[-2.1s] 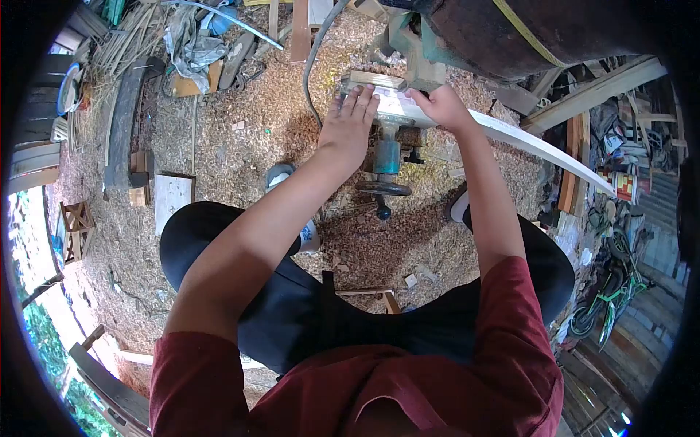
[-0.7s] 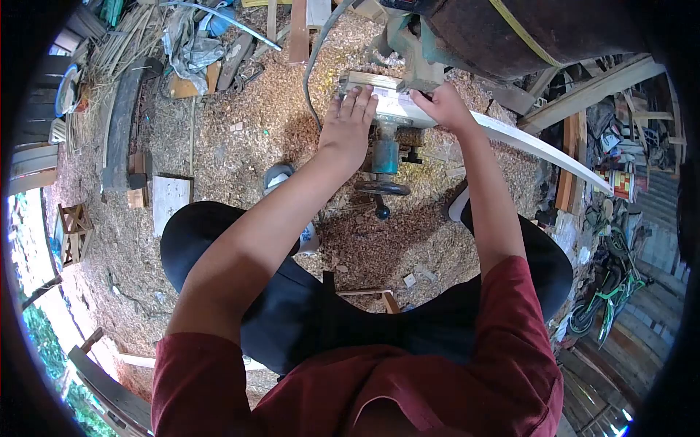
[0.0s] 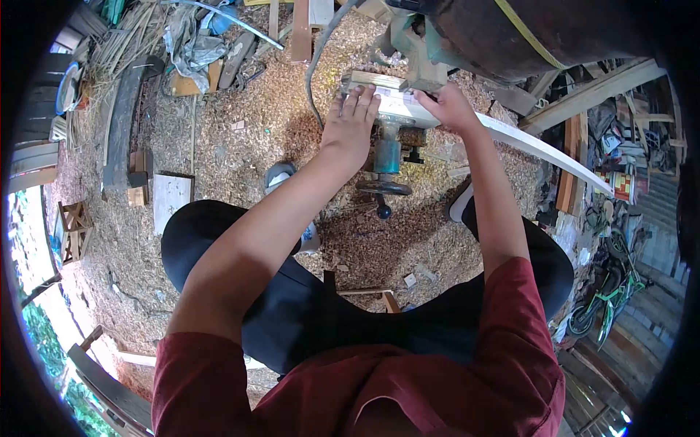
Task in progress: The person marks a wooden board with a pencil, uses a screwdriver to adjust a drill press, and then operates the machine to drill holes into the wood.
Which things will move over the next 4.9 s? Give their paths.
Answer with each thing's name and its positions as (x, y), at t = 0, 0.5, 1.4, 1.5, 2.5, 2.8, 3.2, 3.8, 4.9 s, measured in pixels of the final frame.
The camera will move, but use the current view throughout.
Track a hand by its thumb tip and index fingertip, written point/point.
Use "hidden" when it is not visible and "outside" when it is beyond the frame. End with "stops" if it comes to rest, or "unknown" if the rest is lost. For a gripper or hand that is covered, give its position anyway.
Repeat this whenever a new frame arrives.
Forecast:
right hand: (415, 95)/(427, 101) (414, 95)/(421, 94) (412, 95)/(422, 104) (408, 92)/(417, 101) (421, 95)/(421, 90) stops

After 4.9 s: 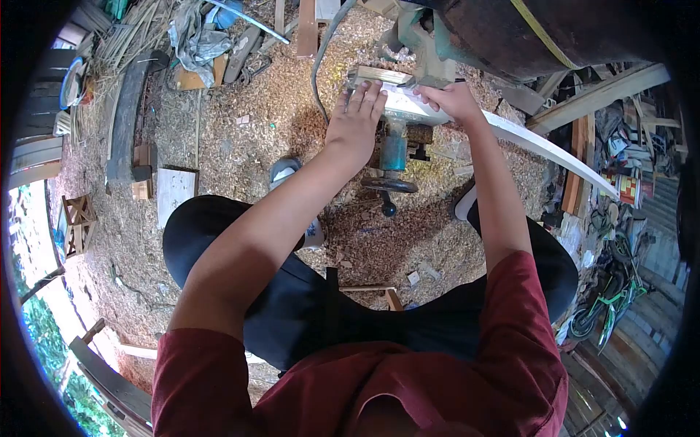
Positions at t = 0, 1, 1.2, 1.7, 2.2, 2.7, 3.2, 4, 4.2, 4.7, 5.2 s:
black pencil: (444, 84) (444, 86) (444, 88) (444, 86) (442, 87) (448, 86) (449, 88) (441, 84) (443, 85) (497, 130) (415, 209)
long pale wooden board: hidden (499, 126) (499, 126) (499, 126) (499, 127) (503, 126) (502, 127) (500, 126) (501, 126) (510, 127) (515, 125)
right hand: (421, 93)/(424, 88) (419, 95)/(422, 88) (420, 91)/(419, 83) (420, 92)/(420, 81) (420, 92)/(420, 84) (426, 90)/(431, 86) (434, 92)/(438, 91) (417, 90)/(419, 82) (418, 89)/(420, 83) (472, 133)/(473, 139) (414, 205)/(422, 200)

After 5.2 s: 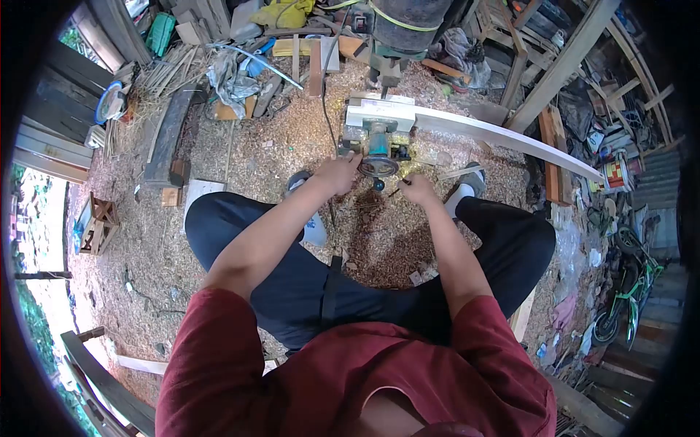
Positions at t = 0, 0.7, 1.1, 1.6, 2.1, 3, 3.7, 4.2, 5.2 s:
green drill press lever with black grip: hidden hidden hidden hidden outside (502, 43) (485, 62) (462, 82) (475, 51)
left hand: (348, 181)/(357, 159) (356, 131)/(363, 138) (358, 130)/(356, 132) (361, 141)/(351, 140) (389, 90)/(385, 92) (448, 11)/outside (438, 31)/(442, 14) (421, 27)/(415, 10) (413, 20)/(411, 12)
right hand: (398, 183)/(406, 183) (389, 162)/(389, 167) (388, 161)/(392, 168) (389, 157)/(393, 167) (417, 117)/(420, 128) (533, 22)/(504, 34) (522, 49)/(502, 69) (495, 117)/(479, 131) (524, 47)/(508, 65)

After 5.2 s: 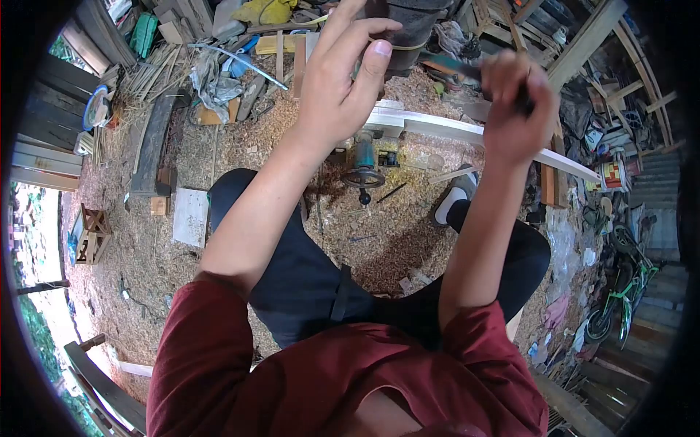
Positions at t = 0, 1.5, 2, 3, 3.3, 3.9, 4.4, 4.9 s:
green drill press lever with black grip: (472, 72) (491, 7) (466, 6) stops
left hand: (391, 42)/(392, 24) (388, 18)/outside (342, 33)/(340, 11) (315, 21)/(316, 2) (313, 13)/outside (324, 11)/outside stops
right hand: (537, 78)/(513, 96) outside (451, 122)/(440, 113) (381, 161)/(398, 159) (383, 160)/(396, 158) (388, 160)/(392, 161) (388, 160)/(392, 165) (384, 163)/(399, 161)

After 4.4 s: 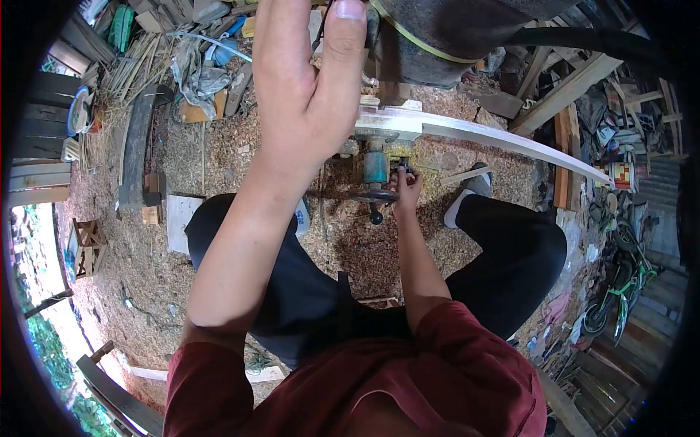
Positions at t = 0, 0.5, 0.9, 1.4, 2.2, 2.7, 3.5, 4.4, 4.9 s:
green drill press lever with black grip: (574, 38) (574, 38) (574, 38) (574, 38) hidden (584, 227) (613, 219) (534, 197) (535, 189)
left hand: (342, 7)/outside (344, 9)/outside (347, 14)/outside (371, 25)/outside (543, 189)/(575, 139) (551, 180)/(581, 134) (506, 103)/(575, 44) (473, 96)/(534, 30) (476, 84)/(479, 0)

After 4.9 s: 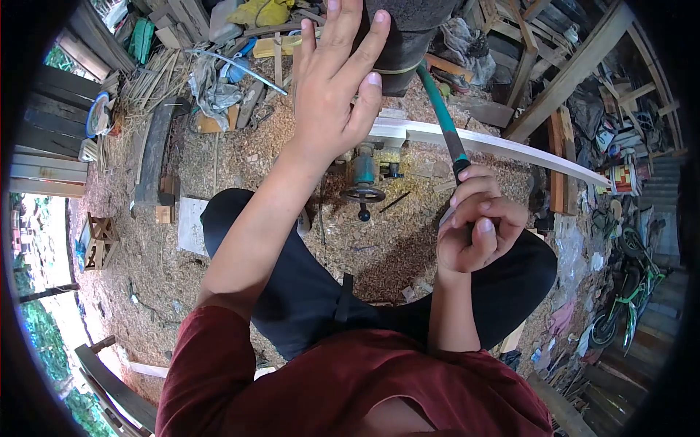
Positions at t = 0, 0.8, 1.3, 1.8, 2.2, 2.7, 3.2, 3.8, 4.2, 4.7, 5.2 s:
green drill press lever with black grip: (452, 140) (500, 1) (491, 7) (491, 7) (491, 7) (491, 7) (491, 7) (491, 7) outside (520, 145) (493, 154)
left hand: (379, 67)/(377, 13) (280, 23)/outside (313, 58)/outside (316, 47)/(263, 1) (323, 56)/(276, 1) (323, 56)/(282, 2) (323, 58)/(281, 2) (347, 63)/(346, 72) (414, 78)/(410, 82) (405, 53)/(411, 53) (396, 79)/(400, 77)
right hand: (486, 221)/(487, 205) outside (469, 103)/(451, 93) (464, 116)/(444, 107) (449, 123)/(442, 113) (439, 128)/(438, 116) (438, 130)/(435, 118) (476, 104)/(468, 89) unknown

